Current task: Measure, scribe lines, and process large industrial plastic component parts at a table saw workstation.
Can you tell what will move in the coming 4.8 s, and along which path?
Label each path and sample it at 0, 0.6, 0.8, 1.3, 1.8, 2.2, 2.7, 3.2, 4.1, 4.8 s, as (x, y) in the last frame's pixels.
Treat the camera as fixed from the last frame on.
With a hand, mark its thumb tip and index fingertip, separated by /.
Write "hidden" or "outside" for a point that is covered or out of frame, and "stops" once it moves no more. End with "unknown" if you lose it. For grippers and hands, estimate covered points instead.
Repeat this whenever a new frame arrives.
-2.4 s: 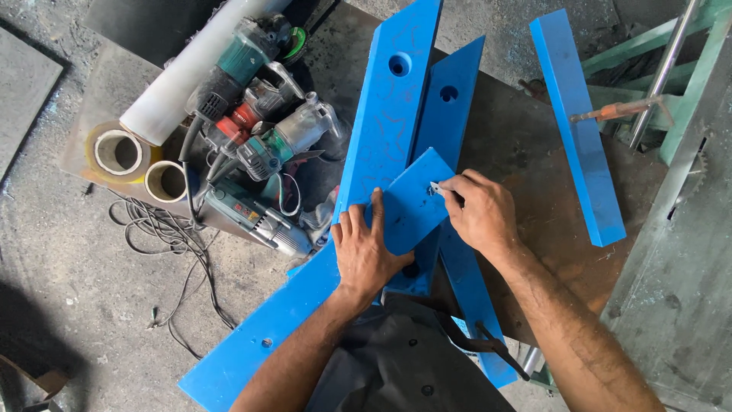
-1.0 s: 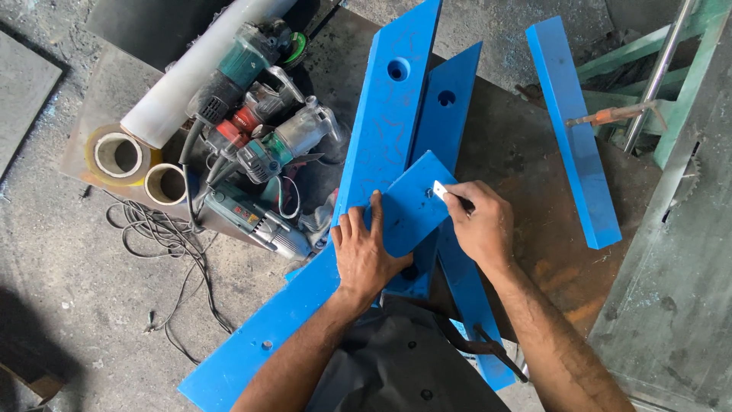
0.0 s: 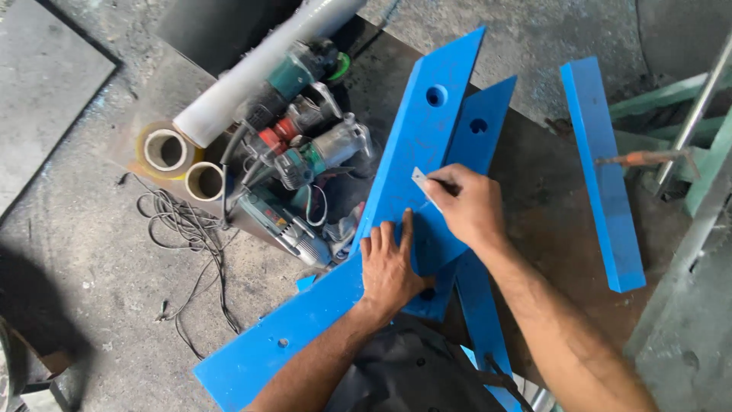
flat blue plastic plank with two holes: (337, 300) (361, 283) (407, 293) outside outside (611, 372) (588, 321) (580, 308) (591, 308) (569, 314)
small metal scraper blade: (422, 181) (516, 229) (528, 275) hidden hidden hidden hidden hidden hidden hidden
left hand: (428, 281)/(405, 209) (427, 293)/(408, 207) (432, 312)/(399, 203) unknown
right hand: (426, 182)/(431, 179) (520, 226)/(520, 217) (536, 273)/(534, 264) (525, 381)/(513, 363) outside/(595, 399) (654, 390)/(626, 364) (614, 324)/(586, 316) (595, 315)/(570, 326) (590, 316)/(574, 325) (583, 316)/(566, 326)

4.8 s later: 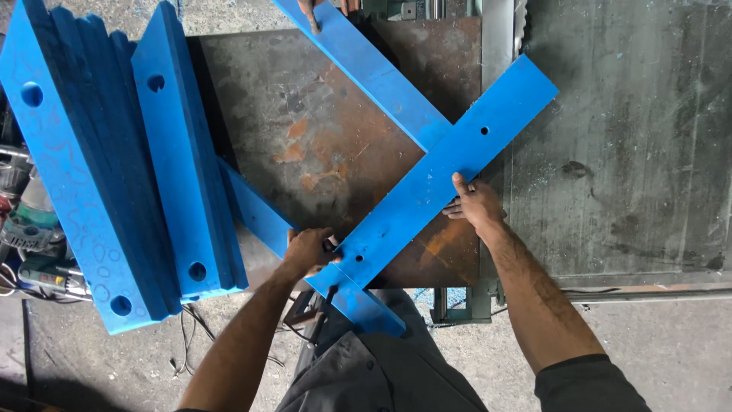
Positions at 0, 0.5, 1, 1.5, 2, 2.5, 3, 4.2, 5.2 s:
flat blue plastic plank with two holes: (440, 183) (432, 183) (441, 182) (455, 175) (463, 180) (463, 177) (451, 184) (402, 196) (402, 191)
left hand: (339, 262)/(331, 239) (347, 267)/(333, 254) (346, 270)/(334, 255) (349, 267)/(343, 254) (339, 293)/(361, 253) (334, 295)/(367, 273) (317, 316)/(360, 276) (319, 298)/(335, 286) (322, 292)/(328, 287)
right hand: (456, 176)/(458, 194) (455, 179)/(456, 195) (457, 181)/(458, 198) (469, 184)/(468, 199) (473, 190)/(472, 205) (471, 186)/(470, 201) (464, 189)/(463, 208) (382, 169)/(395, 140) (379, 167)/(390, 137)

